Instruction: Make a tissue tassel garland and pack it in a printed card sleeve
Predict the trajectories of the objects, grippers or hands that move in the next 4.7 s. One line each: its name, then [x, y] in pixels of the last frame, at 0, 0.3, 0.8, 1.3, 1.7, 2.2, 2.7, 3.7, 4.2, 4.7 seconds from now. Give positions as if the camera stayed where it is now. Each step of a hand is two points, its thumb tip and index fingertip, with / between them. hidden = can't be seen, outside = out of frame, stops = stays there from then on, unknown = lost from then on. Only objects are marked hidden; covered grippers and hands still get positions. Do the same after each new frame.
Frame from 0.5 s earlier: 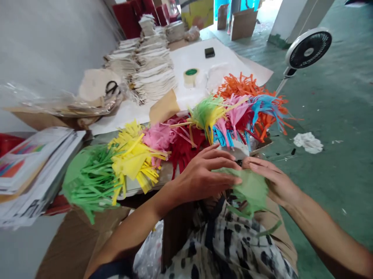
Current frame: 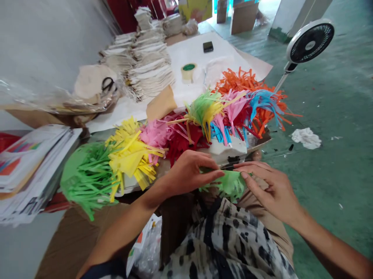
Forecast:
light green fringed tissue sheet / tassel: [230, 184] [215, 188] [204, 192] [216, 162] [227, 158] [217, 161] [223, 159] stops
left hand: [226, 174]/[221, 179] [227, 177]/[216, 183] [209, 183]/[201, 187] [198, 155]/[199, 158] [225, 169]/[227, 160] [202, 172]/[206, 173] [226, 173]/[224, 162] [215, 159]/[210, 163] stops
right hand: [242, 178]/[233, 174] [230, 184]/[226, 175] [221, 189]/[219, 187] [231, 158]/[240, 165] [237, 156]/[238, 151] [236, 166]/[229, 162] [237, 167]/[230, 162] [236, 158]/[237, 159] [238, 157]/[242, 155] [237, 174]/[227, 160]

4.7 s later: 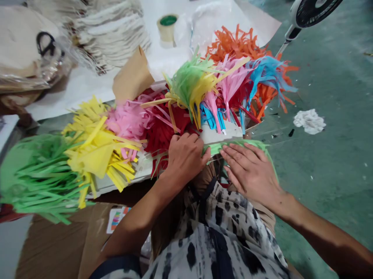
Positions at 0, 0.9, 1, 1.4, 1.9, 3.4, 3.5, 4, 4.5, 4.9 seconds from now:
light green fringed tissue sheet / tassel: [217, 148] [221, 148] [225, 147] [219, 155] [216, 153] [213, 153] [221, 153] [219, 152] stops
left hand: [207, 148]/[200, 150] [215, 164]/[219, 150] [214, 164]/[217, 151] [212, 165]/[218, 158] [208, 159]/[209, 157] [190, 156]/[198, 158] [205, 159]/[213, 158] [213, 153]/[213, 154] [203, 148]/[200, 149] [209, 153]/[216, 152]
right hand: [232, 167]/[221, 152] [238, 162]/[226, 153] [250, 157]/[241, 148] [233, 165]/[225, 160] [231, 156]/[227, 155] [240, 162]/[231, 156] [236, 162]/[230, 157] [227, 155]/[226, 153] [226, 149]/[231, 151] [232, 155]/[220, 152]

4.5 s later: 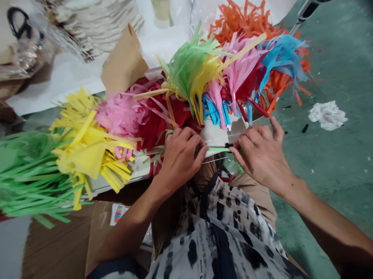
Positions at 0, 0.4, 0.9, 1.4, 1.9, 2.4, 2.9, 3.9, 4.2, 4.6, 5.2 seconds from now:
light green fringed tissue sheet / tassel: [219, 150] [221, 149] [218, 158] [236, 195] [229, 224] [180, 188] [169, 160] [175, 181] [191, 196] [194, 207] [195, 213]
left hand: [206, 146]/[201, 148] [212, 152]/[220, 151] [217, 165]/[221, 163] [247, 212]/[237, 203] [244, 205]/[230, 197] [195, 174]/[189, 171] [171, 159]/[173, 158] [178, 180]/[180, 178] [202, 194]/[203, 195] [213, 203]/[214, 205] [217, 208]/[217, 213]
right hand: [231, 148]/[236, 149] [238, 154]/[224, 151] [228, 161]/[220, 164] [247, 188]/[242, 195] [239, 189]/[235, 195] [182, 131]/[187, 141] [171, 63]/[171, 56] [187, 178]/[187, 181] [211, 194]/[214, 194] [221, 202]/[223, 198] [224, 205]/[222, 204]

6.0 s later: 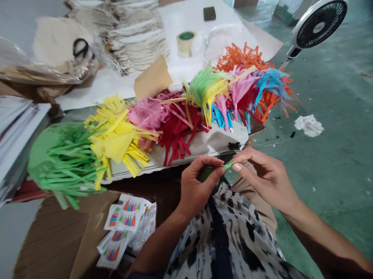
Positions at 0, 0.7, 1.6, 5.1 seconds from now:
light green fringed tissue sheet / tassel: [212, 170] [229, 177] [198, 87] [198, 89]
left hand: [225, 169]/[222, 167] [237, 176]/[236, 163] [199, 115]/[214, 113] [235, 157]/[215, 168]
right hand: [232, 167]/[231, 167] [257, 163]/[261, 168] [263, 168]/[257, 164] outside

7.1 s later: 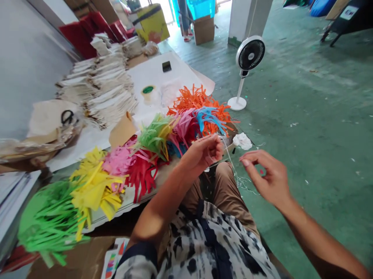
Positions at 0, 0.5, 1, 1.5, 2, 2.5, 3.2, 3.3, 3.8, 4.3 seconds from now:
thin white ribbon: [229, 157] [228, 158] [240, 166] [239, 159] hidden hidden [227, 148] [227, 148] [225, 147] [221, 144]
orange tissue tassel: hidden hidden hidden hidden [215, 110] [204, 130] [207, 162] [207, 162] [206, 161] [209, 158]
left hand: [219, 135]/[218, 142] [218, 142]/[217, 146] [217, 151]/[216, 156] [216, 135]/[216, 140] [208, 99]/[207, 97] [201, 105]/[199, 101] [218, 149]/[217, 148] [217, 148]/[216, 147] [214, 146]/[213, 146] [212, 145]/[209, 146]
right hand: [242, 163]/[239, 164] [231, 171]/[231, 163] [258, 160]/[255, 160] [238, 152]/[237, 156] [211, 143]/[209, 144] [216, 148]/[215, 152] [220, 147]/[218, 146] [219, 147]/[218, 146] [217, 148]/[217, 150] [221, 148]/[215, 138]

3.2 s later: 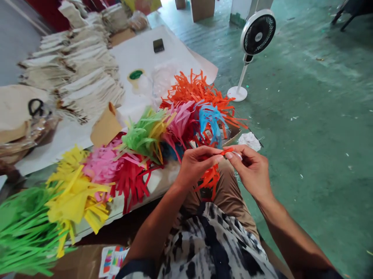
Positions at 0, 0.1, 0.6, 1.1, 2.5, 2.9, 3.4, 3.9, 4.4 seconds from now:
thin white ribbon: [236, 155] [235, 155] [233, 154] [229, 150] [223, 150] [223, 140] [215, 142] [235, 132] [232, 133]
orange tissue tassel: [211, 172] [210, 172] [209, 171] [213, 167] [216, 173] [210, 166] [207, 167] [210, 159] [216, 166]
blue tissue tassel: [211, 120] [211, 120] [211, 120] [211, 120] [211, 120] [213, 119] [212, 121] [223, 120] [229, 132]
left hand: [224, 157]/[223, 154] [223, 156]/[222, 153] [220, 154]/[218, 152] [217, 151]/[212, 151] [213, 147]/[216, 145] [201, 132]/[205, 137] [200, 127]/[201, 136] [228, 119]/[222, 120] [233, 147]/[228, 142]
right hand: [227, 153]/[224, 151] [226, 153]/[223, 151] [224, 155]/[222, 156] [229, 156]/[220, 141] [225, 154]/[224, 158] [224, 143]/[223, 147] [216, 144]/[217, 149] [236, 138]/[233, 138] [234, 139]/[232, 142]

